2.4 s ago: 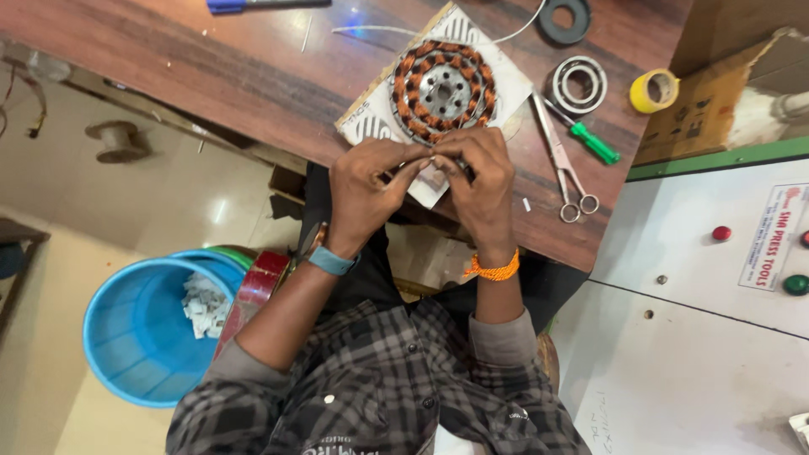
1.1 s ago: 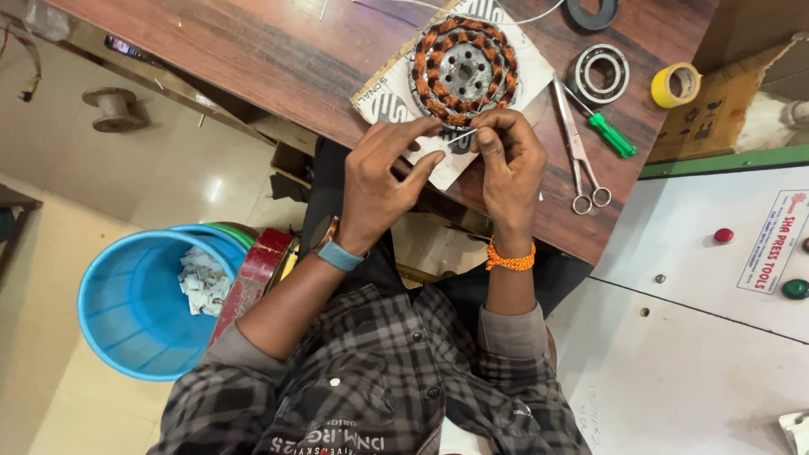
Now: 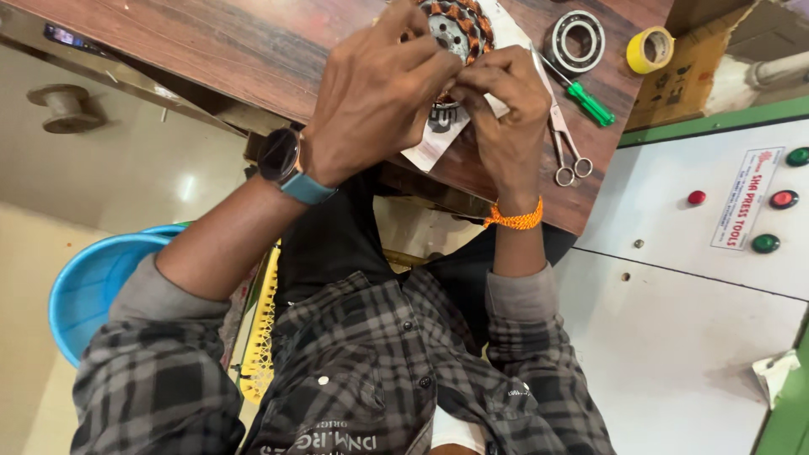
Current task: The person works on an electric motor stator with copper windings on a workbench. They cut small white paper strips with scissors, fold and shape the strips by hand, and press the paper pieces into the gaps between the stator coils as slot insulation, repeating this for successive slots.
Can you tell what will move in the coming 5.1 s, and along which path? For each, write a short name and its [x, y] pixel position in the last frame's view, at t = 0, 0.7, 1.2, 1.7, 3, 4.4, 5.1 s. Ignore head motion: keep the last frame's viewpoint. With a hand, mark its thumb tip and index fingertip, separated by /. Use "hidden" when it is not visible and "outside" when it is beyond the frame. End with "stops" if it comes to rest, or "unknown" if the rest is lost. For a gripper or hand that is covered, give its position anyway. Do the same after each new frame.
thin white insulation sleeve: outside outside outside outside [278, 92] [466, 77] [434, 69]
left hand: [434, 77]/[441, 68] [451, 68]/[453, 64] [327, 77]/[321, 70] outside [290, 96]/[287, 50] [471, 90]/[466, 73] [459, 103]/[462, 96]
right hand: [455, 90]/[460, 76] [455, 95]/[467, 82] [541, 102]/[526, 105] [523, 127]/[512, 132] [498, 121]/[510, 91] [529, 90]/[595, 11] [470, 107]/[483, 43]

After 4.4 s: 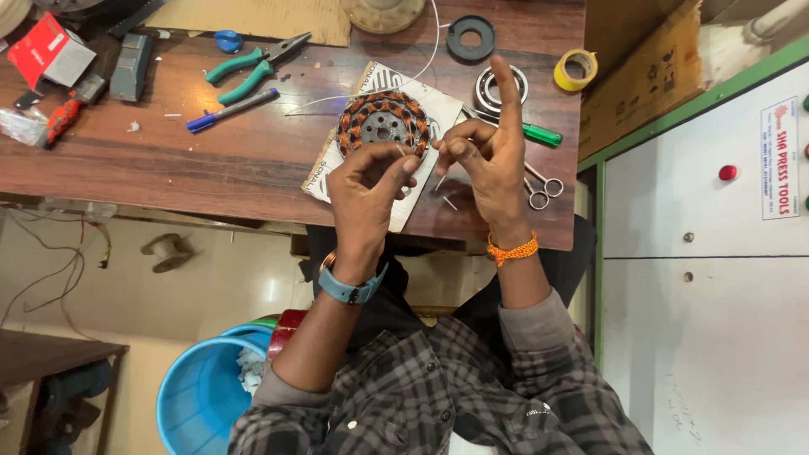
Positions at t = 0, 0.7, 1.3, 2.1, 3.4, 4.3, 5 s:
thin white insulation sleeve: [402, 152] [377, 153] [356, 154] [367, 164] [376, 161] [384, 166] [383, 163]
left hand: [414, 158]/[407, 146] [409, 171]/[412, 164] [357, 148]/[364, 140] [357, 161]/[368, 164] [367, 162]/[375, 159] [374, 167]/[381, 162] [372, 166]/[382, 160]
right hand: [452, 146]/[496, 66] [421, 170]/[418, 119] [416, 160]/[413, 160] [399, 174]/[410, 176] [390, 175]/[402, 163] [404, 181]/[412, 160] [401, 177]/[409, 162]

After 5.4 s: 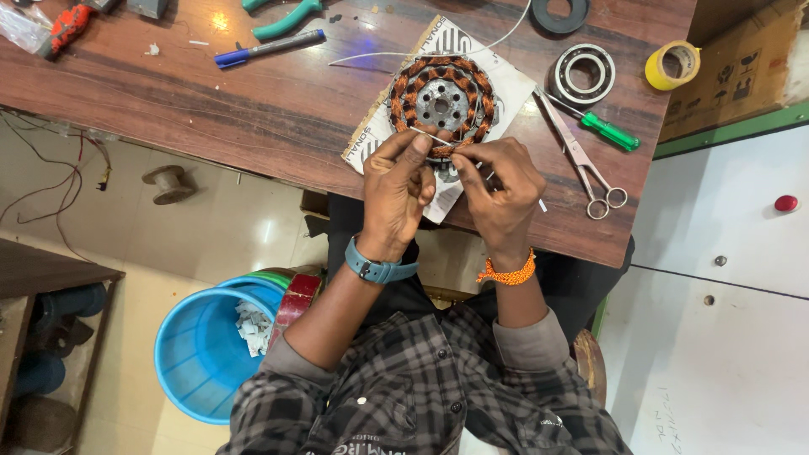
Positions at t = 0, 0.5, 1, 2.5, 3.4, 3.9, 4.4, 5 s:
right hand: [451, 154]/[460, 149] [455, 155]/[465, 149] [458, 155]/[466, 150] [507, 185]/[527, 178] [613, 361]/[604, 371] [455, 265]/[449, 258] [374, 190]/[371, 186] [306, 215]/[304, 213]

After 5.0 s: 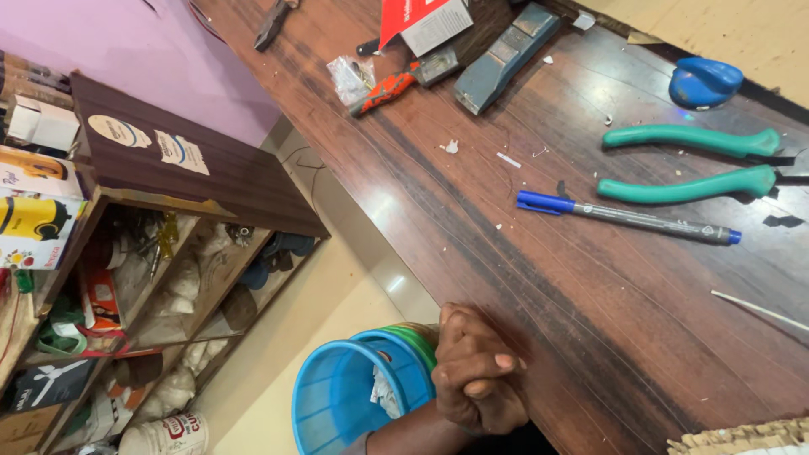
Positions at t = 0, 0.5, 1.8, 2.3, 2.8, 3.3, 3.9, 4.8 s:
left hand: [479, 390]/[499, 359] [503, 286]/[522, 282] [488, 307]/[518, 281] outside outside outside outside outside
right hand: [499, 315]/[499, 307] [609, 335]/[611, 318] outside outside outside outside outside outside

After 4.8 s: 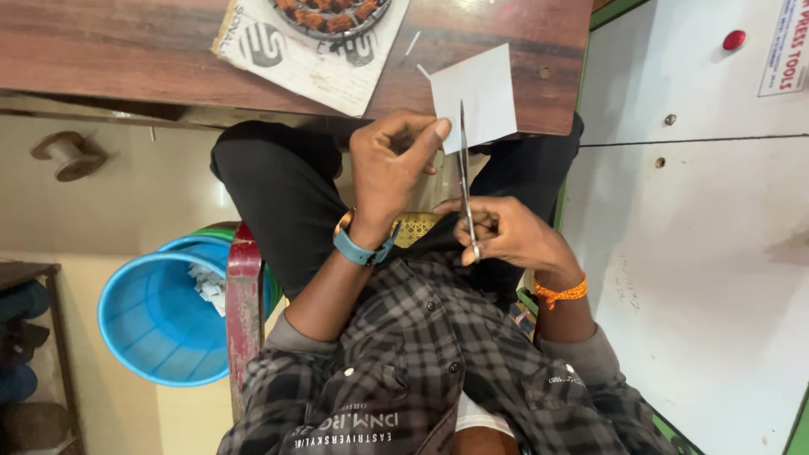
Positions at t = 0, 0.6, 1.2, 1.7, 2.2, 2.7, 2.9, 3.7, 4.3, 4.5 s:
steel scissors: [465, 187] [458, 170] [456, 169] [457, 181] [463, 186] [457, 191] [459, 193] [462, 181] [468, 185] [476, 162]
white paper sheet: [477, 97] [465, 76] [460, 76] [463, 88] [478, 102] [475, 115] [488, 130] [505, 119] [485, 151] [452, 89]
left hand: [443, 125]/[442, 125] [431, 106]/[434, 104] [427, 106]/[430, 109] [432, 112]/[435, 117] [439, 129]/[440, 135] [440, 134]/[443, 141] [447, 145]/[445, 153] [456, 140]/[452, 147] [442, 129]/[444, 128] [456, 101]/[455, 110]
right hand: [460, 266]/[437, 213] [457, 255]/[436, 206] [463, 245]/[445, 219] [460, 250]/[447, 236] [462, 264]/[445, 236] [446, 270]/[440, 256] [446, 274]/[428, 236] [437, 259]/[425, 218] [481, 274]/[437, 211] [482, 257]/[447, 202]

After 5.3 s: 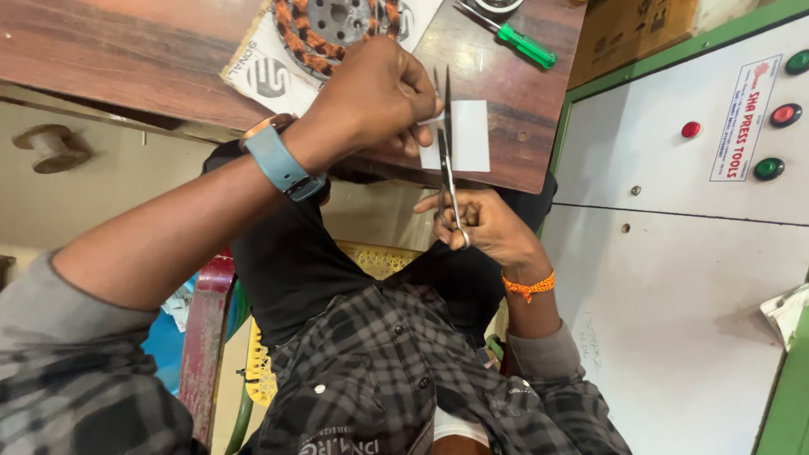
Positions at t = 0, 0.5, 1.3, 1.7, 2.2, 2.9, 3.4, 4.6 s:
steel scissors: [447, 162] [431, 172] [425, 213] [420, 206] [416, 203] [413, 190] [415, 186] [401, 226]
narrow white paper strip: [432, 119] [423, 124] [405, 142] [399, 170] [396, 164] [397, 155] [395, 146] [376, 193]
left hand: [435, 102]/[430, 113] [426, 107]/[420, 120] [395, 142]/[399, 145] [396, 163]/[395, 168] [388, 158]/[388, 159] [388, 143]/[389, 155] [386, 133]/[388, 142] [366, 186]/[372, 184]
right hand: [443, 251]/[421, 213] [432, 251]/[420, 230] [428, 285]/[408, 236] [434, 287]/[411, 254] [428, 286]/[406, 251] [425, 277]/[409, 250] [427, 258]/[415, 247] [406, 312]/[385, 255]

